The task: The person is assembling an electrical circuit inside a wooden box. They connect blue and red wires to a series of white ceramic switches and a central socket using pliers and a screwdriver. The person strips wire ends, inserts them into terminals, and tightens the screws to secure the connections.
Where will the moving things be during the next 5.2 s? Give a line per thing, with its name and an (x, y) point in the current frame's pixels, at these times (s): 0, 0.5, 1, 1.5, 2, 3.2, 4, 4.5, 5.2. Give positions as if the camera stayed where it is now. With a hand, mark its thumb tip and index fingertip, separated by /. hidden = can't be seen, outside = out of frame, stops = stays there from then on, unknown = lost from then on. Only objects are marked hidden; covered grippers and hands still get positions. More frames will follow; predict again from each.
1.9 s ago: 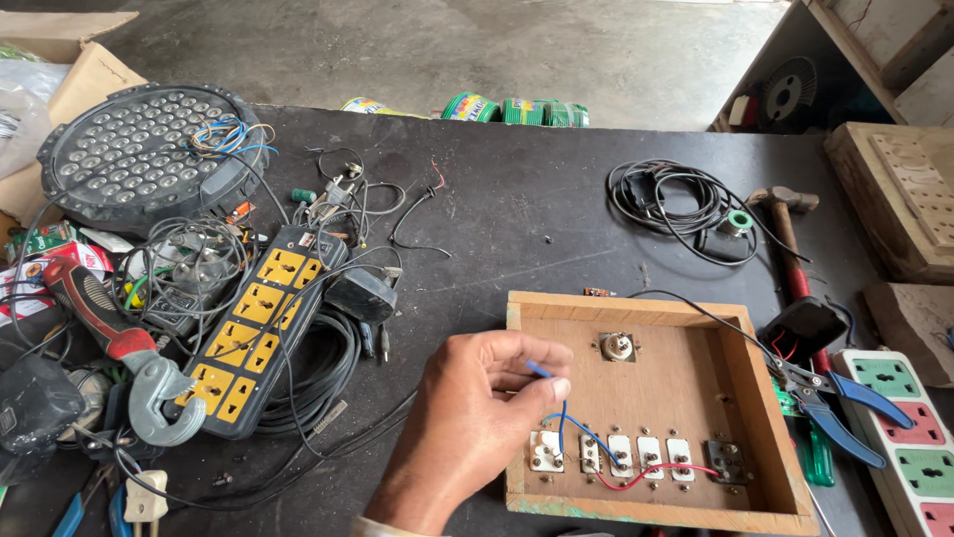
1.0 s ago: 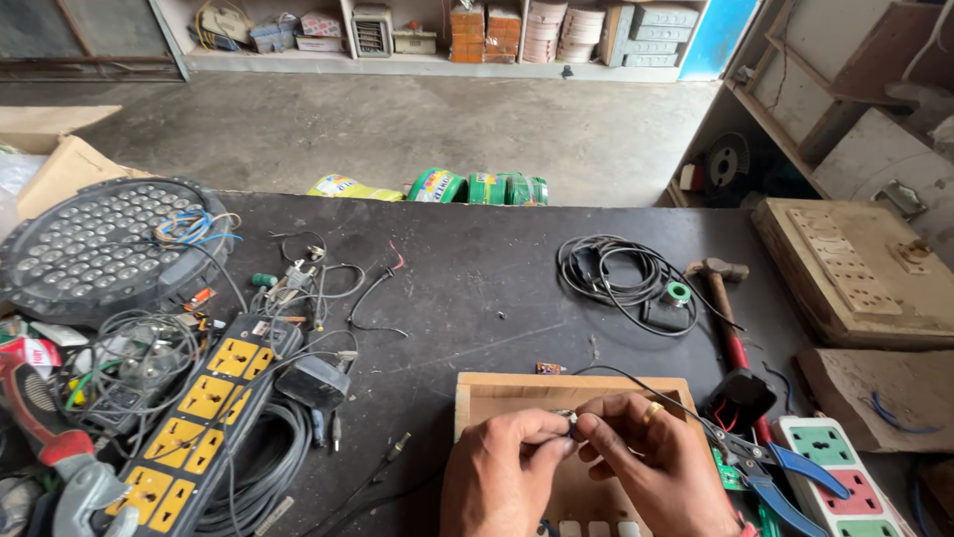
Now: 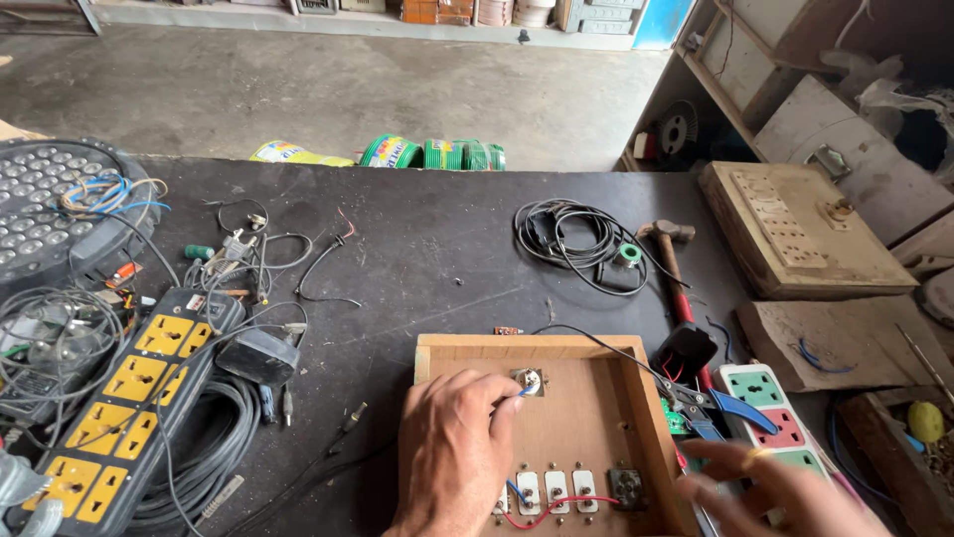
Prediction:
open wooden switch box: (546, 445) (546, 445) (546, 445) (546, 445) (546, 445) (546, 445) (506, 447) (517, 443) (517, 443)
long blue wire: (523, 392) (485, 402) (486, 399) (485, 392) (479, 389) hidden hidden hidden (479, 394)
blue-handled wire stripper pliers: (713, 413) (713, 413) (774, 375) (580, 374) (523, 411) (520, 414) (531, 405) (620, 321) (642, 387)
left hand: (517, 402)/(511, 392) (489, 409)/(476, 394) (479, 407)/(478, 400) (472, 402)/(472, 391) (475, 401)/(472, 395) (488, 402)/(479, 405) (499, 394)/(486, 392) (499, 423)/(494, 406) (473, 402)/(472, 398)
right hand: (686, 482)/(690, 450) (712, 444)/(719, 394) (754, 397)/(746, 359) (563, 395)/(566, 361) (562, 431)/(539, 375) (514, 443)/(537, 410) (520, 408)/(538, 391) (653, 302)/(631, 312) (600, 379)/(603, 353)

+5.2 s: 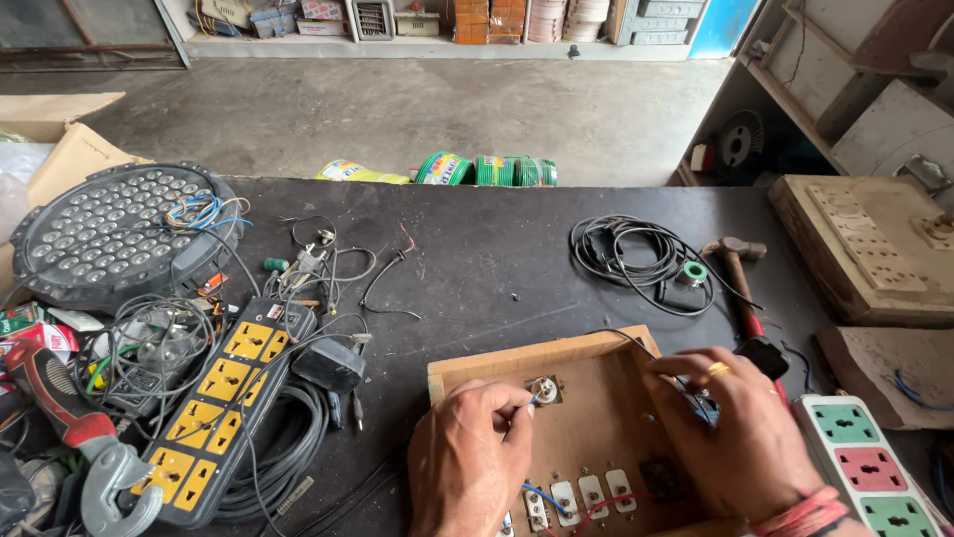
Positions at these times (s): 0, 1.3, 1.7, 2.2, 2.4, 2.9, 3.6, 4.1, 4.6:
long blue wire: (531, 401) (523, 423) (522, 424) (539, 414) (527, 407) (521, 410) (518, 411) hidden hidden
blue-handled wire stripper pliers: (701, 403) (720, 410) stops
left hand: (525, 409)/(523, 405) (547, 432)/(549, 415) (546, 428)/(548, 412) (537, 416)/(532, 406) (523, 413)/(520, 404) (510, 411)/(509, 406) stops
right hand: (653, 394)/(656, 368) (586, 440)/(577, 410) (592, 419)/(586, 412) (607, 402)/(616, 363) (628, 402)/(642, 334) (639, 409)/(641, 340) (632, 411)/(636, 338) stops

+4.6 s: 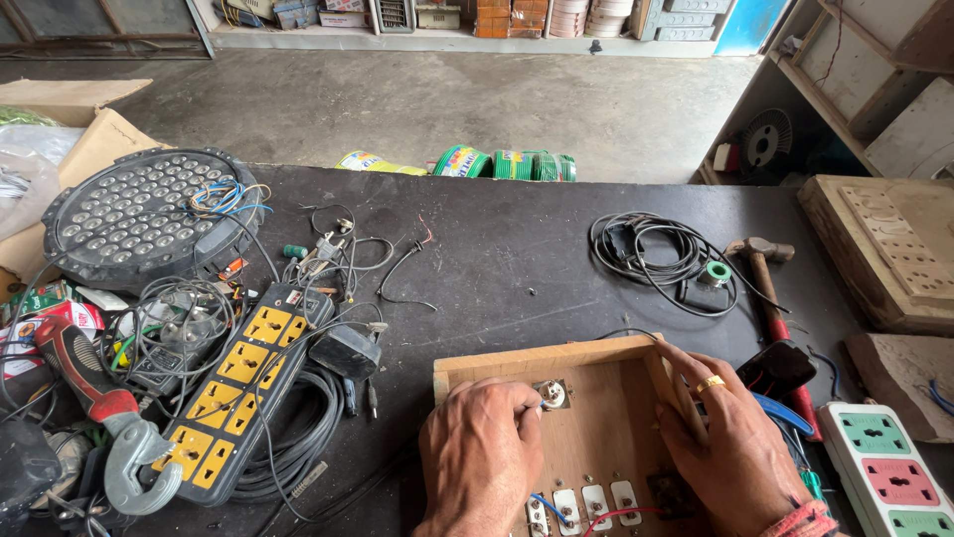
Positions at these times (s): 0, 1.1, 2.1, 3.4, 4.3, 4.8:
long blue wire: hidden (570, 417) (579, 418) (539, 412) hidden hidden
left hand: (533, 410)/(529, 408) (567, 428)/(567, 420) (574, 426)/(572, 426) (536, 421)/(536, 405) (540, 412)/(538, 405) (543, 412)/(538, 406)
right hand: (655, 411)/(660, 336) (603, 436)/(605, 414) (615, 418)/(596, 415) (604, 407)/(591, 393) (569, 405)/(558, 389) (570, 400)/(560, 385)

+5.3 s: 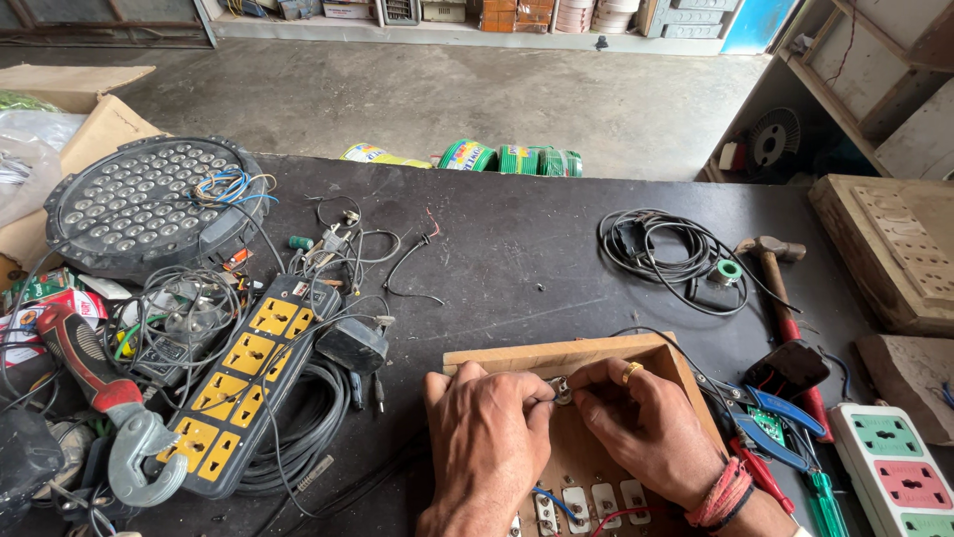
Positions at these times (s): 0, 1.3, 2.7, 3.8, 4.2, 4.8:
open wooden switch box: (590, 455) (590, 455) (590, 455) (592, 457) (608, 473) (611, 475)
red-handled screwdriver: (769, 486) (769, 486) hidden (748, 388) (730, 351) (657, 372)
left hand: (551, 407)/(548, 394) (553, 407)/(551, 395) (556, 404)/(554, 388) (569, 410)/(565, 387) (580, 428)/(575, 404) (583, 433)/(579, 407)
right hand: (579, 405)/(572, 383) (588, 394)/(577, 362) (649, 384)/(637, 356) (750, 430)/(735, 389) (721, 380)/(724, 343) (653, 397)/(663, 329)

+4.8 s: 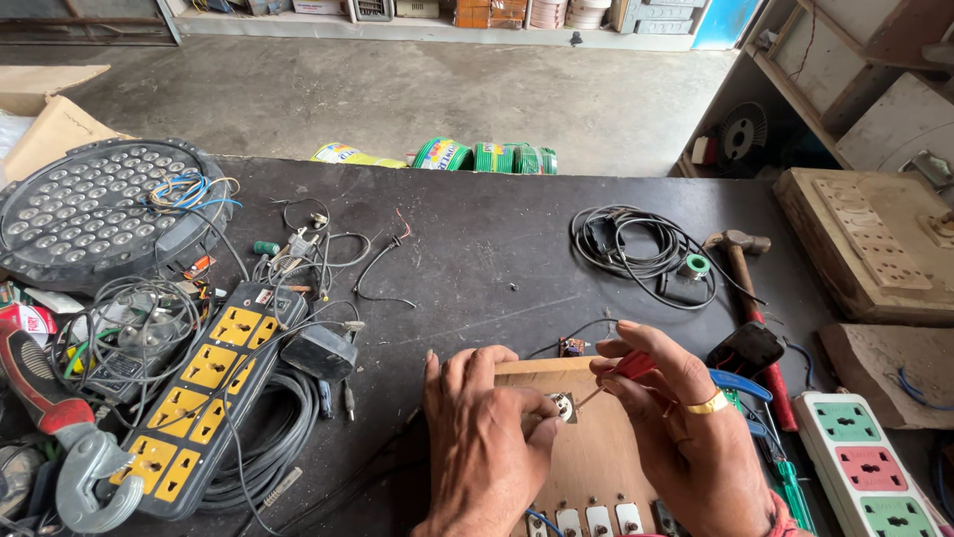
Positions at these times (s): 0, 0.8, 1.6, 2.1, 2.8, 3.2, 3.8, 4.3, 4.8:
red-handled screwdriver: (619, 374) (597, 377) (601, 386) (591, 387) (593, 390) (600, 388) (601, 395) (774, 351) (732, 460)
left hand: (554, 434)/(551, 408) (556, 434)/(553, 414) (558, 430)/(551, 412) (556, 427)/(550, 411) (557, 426)/(551, 411) (555, 429)/(550, 413) (555, 429)/(547, 417) (524, 449)/(510, 428) (496, 531)/(485, 494)
right hand: (622, 396)/(630, 328) (617, 388)/(612, 322) (623, 378)/(624, 315) (611, 387)/(602, 324) (610, 392)/(603, 325) (614, 381)/(609, 314) (609, 389)/(610, 323) (730, 346)/(734, 326) (583, 521)/(568, 501)

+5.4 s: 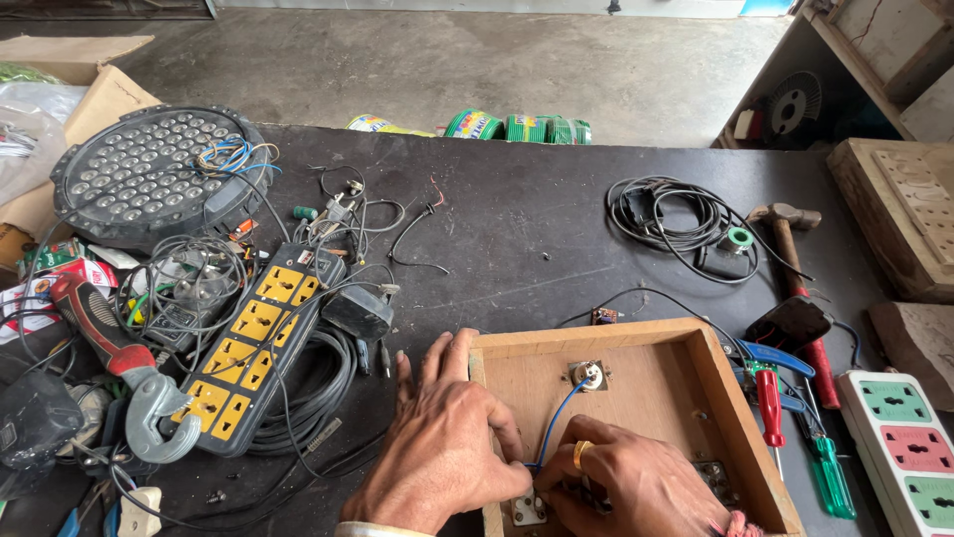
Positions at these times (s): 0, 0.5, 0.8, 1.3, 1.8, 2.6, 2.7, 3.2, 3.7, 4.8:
short blue wire: (535, 467) (537, 467) (537, 466) (535, 464) (538, 458) (567, 455) (570, 454) (587, 453) hidden (569, 499)
left hand: (508, 484)/(513, 456) (511, 484)/(514, 457) (510, 481)/(515, 455) (510, 481)/(512, 454) (511, 470)/(516, 447) (544, 452)/(522, 437) (554, 454)/(517, 443) (527, 457)/(516, 440) (525, 436)/(518, 390) (534, 440)/(512, 357)
right hand: (565, 506)/(552, 489) (546, 514)/(554, 494) (541, 513)/(553, 492) (550, 510)/(550, 490) (567, 474)/(557, 456) (558, 465)/(566, 445) (561, 464)/(567, 447) (612, 492)/(588, 469) outside (668, 521)/(661, 513)

